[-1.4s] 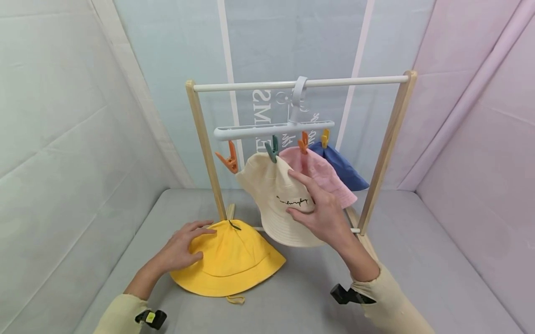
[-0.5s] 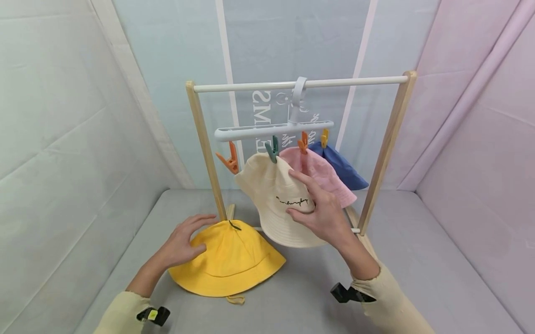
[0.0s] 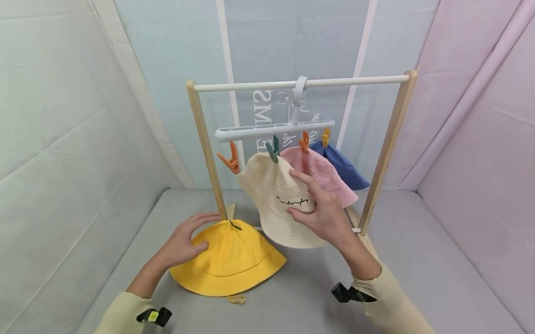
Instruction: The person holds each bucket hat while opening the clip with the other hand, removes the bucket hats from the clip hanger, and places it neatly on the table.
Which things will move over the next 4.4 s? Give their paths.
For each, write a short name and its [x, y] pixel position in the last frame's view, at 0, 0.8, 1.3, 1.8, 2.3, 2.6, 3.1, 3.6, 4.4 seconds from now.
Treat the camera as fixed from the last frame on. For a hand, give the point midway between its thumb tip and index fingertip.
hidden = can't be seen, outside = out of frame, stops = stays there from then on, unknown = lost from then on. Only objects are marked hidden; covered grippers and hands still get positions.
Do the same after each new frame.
left hand: [215, 233] [223, 229] [226, 224] [231, 218] [235, 211] [237, 207] [239, 199] [243, 190] [250, 178]

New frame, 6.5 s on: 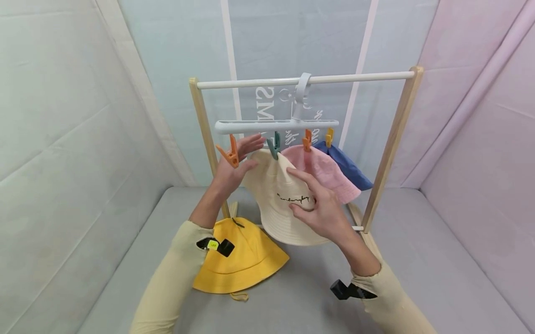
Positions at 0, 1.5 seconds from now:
left hand: [263, 147] [273, 139]

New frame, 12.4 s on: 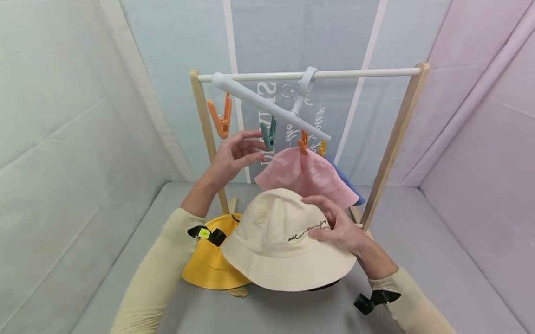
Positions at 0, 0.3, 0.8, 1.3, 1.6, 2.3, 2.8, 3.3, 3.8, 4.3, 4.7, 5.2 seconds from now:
cream bucket hat: [286, 241] [285, 248] [284, 257] [285, 257] [286, 256] [288, 252] [288, 254] stops
left hand: [265, 145] [264, 149] [265, 154] [263, 158] [264, 161] [265, 163] [266, 163] [268, 164] [272, 163] [274, 163] [277, 165] [279, 165]
right hand: [311, 220] [309, 225] [304, 233] [305, 234] [306, 233] [308, 231] [309, 234] stops

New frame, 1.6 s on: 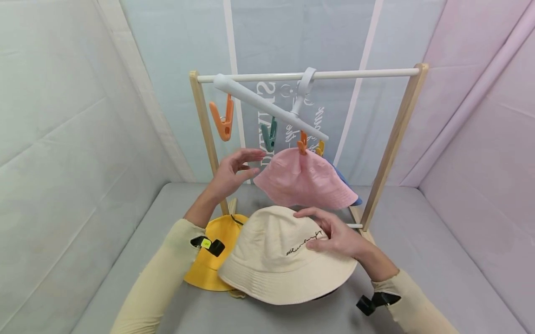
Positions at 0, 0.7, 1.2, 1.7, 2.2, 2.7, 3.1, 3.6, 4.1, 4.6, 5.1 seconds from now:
left hand: [264, 161] [264, 163] [266, 164] [268, 164] [272, 164] [274, 163] [276, 165] [278, 165] [282, 164] stops

